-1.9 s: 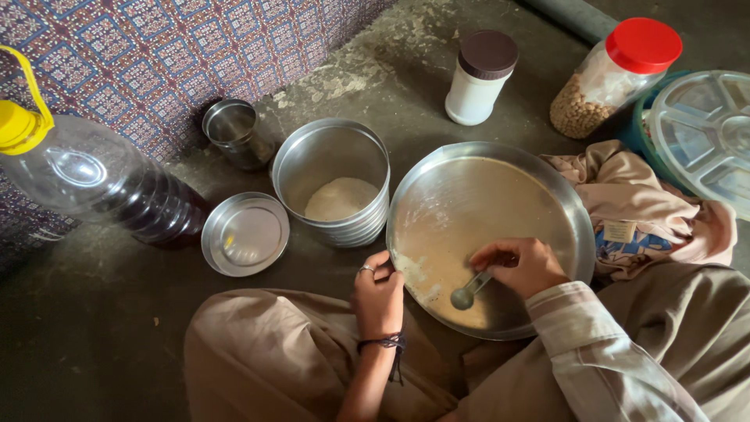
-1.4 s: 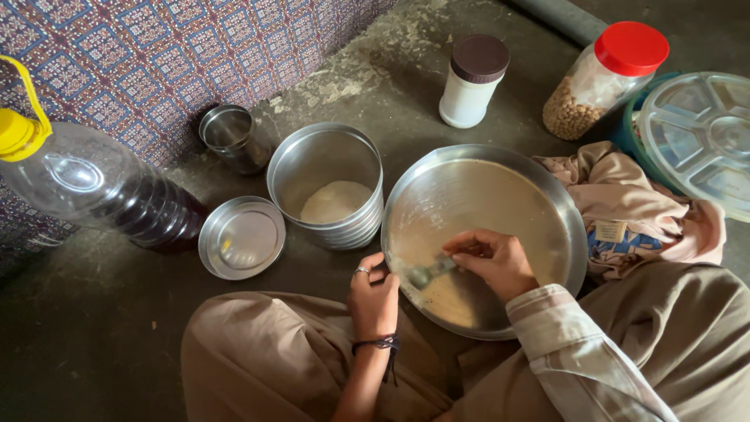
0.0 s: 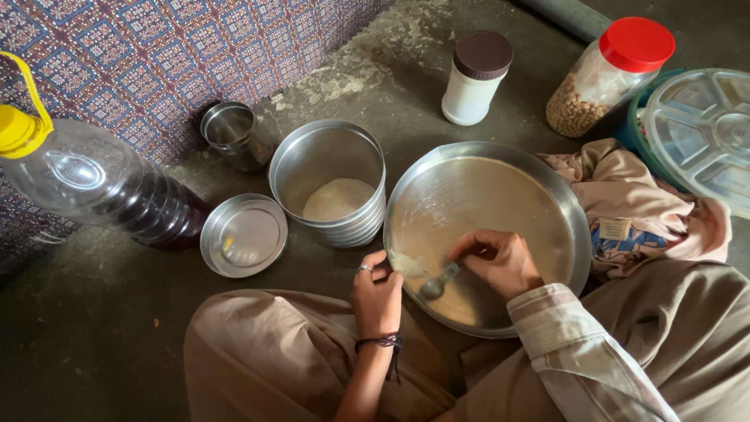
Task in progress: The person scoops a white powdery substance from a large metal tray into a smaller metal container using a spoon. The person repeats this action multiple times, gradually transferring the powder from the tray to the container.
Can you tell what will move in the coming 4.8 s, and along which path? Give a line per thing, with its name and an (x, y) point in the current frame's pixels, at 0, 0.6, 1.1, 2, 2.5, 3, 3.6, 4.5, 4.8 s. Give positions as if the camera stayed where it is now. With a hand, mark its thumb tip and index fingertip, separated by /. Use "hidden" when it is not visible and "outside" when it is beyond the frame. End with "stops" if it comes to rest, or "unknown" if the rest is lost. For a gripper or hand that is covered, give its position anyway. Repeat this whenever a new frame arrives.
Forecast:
small grey-green measuring spoon: (441, 280) (442, 278) (434, 264) (473, 271) (452, 256) (439, 261) (446, 245) (441, 242) (460, 270)
right hand: (465, 262)/(454, 254) (471, 257)/(454, 251) (466, 249)/(456, 246) (501, 250)/(486, 244) (487, 248)/(473, 239) (470, 251)/(458, 244) (475, 239)/(467, 231) (470, 249)/(465, 238) (478, 253)/(482, 245)

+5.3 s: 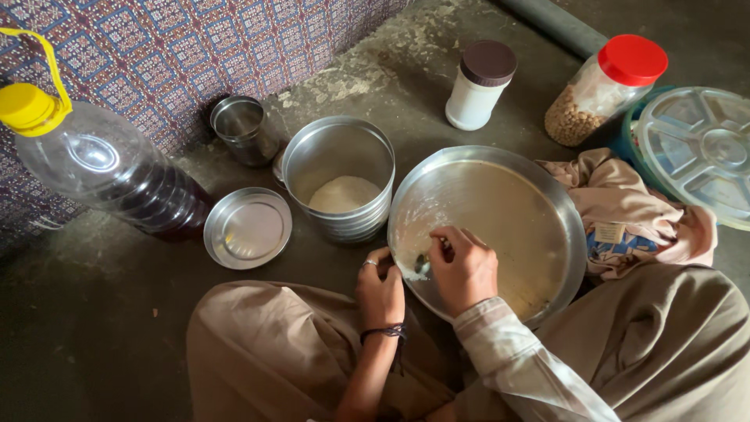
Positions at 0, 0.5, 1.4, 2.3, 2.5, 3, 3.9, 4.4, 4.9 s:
small grey-green measuring spoon: (428, 260) (416, 254) (442, 162) (414, 261) (417, 265) (425, 243) (428, 229) (406, 256) (428, 248)
left hand: (393, 266)/(392, 251) (383, 282)/(387, 247) (387, 279)/(390, 245) (391, 275)/(392, 250) (393, 274)/(392, 249) stops
right hand: (436, 240)/(436, 231) (435, 241)/(433, 234) (472, 188)/(472, 169) (437, 271)/(430, 259) (441, 277)/(434, 266) (459, 260)/(452, 249) (458, 246)/(446, 227) (437, 286)/(416, 266) (450, 259)/(447, 245)

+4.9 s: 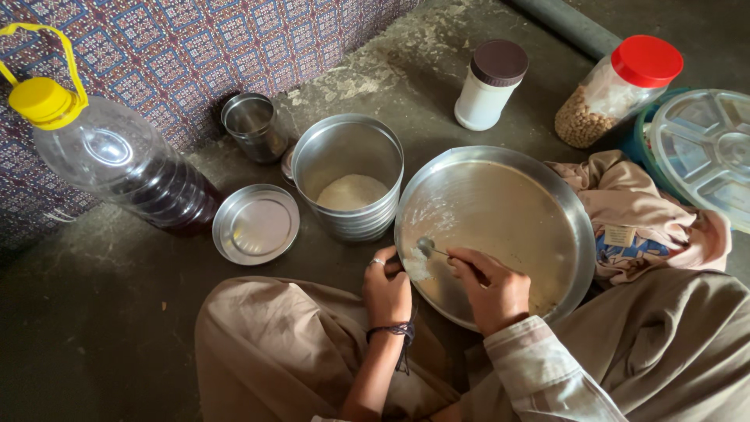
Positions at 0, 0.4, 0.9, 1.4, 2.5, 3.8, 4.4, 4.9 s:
small grey-green measuring spoon: (435, 250) (421, 260) (435, 258) (419, 269) (421, 167) (433, 252) (403, 161) (436, 251)
right hand: (457, 261)/(454, 247) (445, 284)/(435, 268) (455, 267)/(453, 255) (441, 285)/(441, 274) (452, 197)/(450, 181) (462, 265)/(457, 258) (438, 186)/(436, 175) (456, 264)/(458, 256)

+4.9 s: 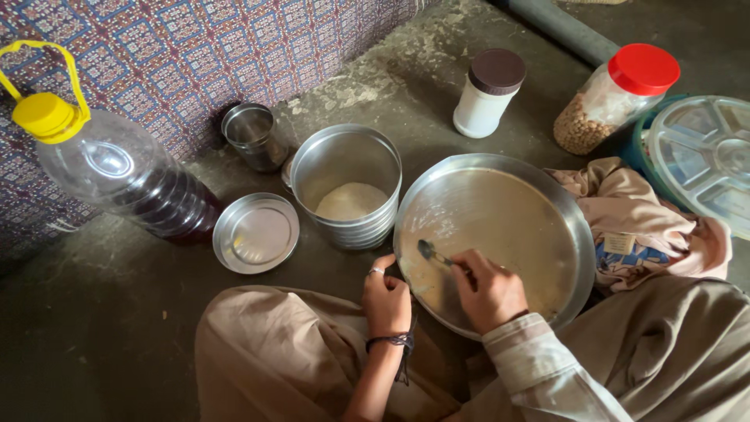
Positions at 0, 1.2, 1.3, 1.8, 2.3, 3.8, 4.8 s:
small grey-green measuring spoon: (436, 256) (423, 277) (423, 272) (399, 161) (451, 245) (450, 297) (449, 282)
right hand: (456, 268)/(458, 260) (447, 292)/(447, 286) (450, 288)/(449, 282) (423, 193)/(435, 184) (486, 257)/(493, 249) (482, 300)/(485, 295) (477, 293)/(480, 289)

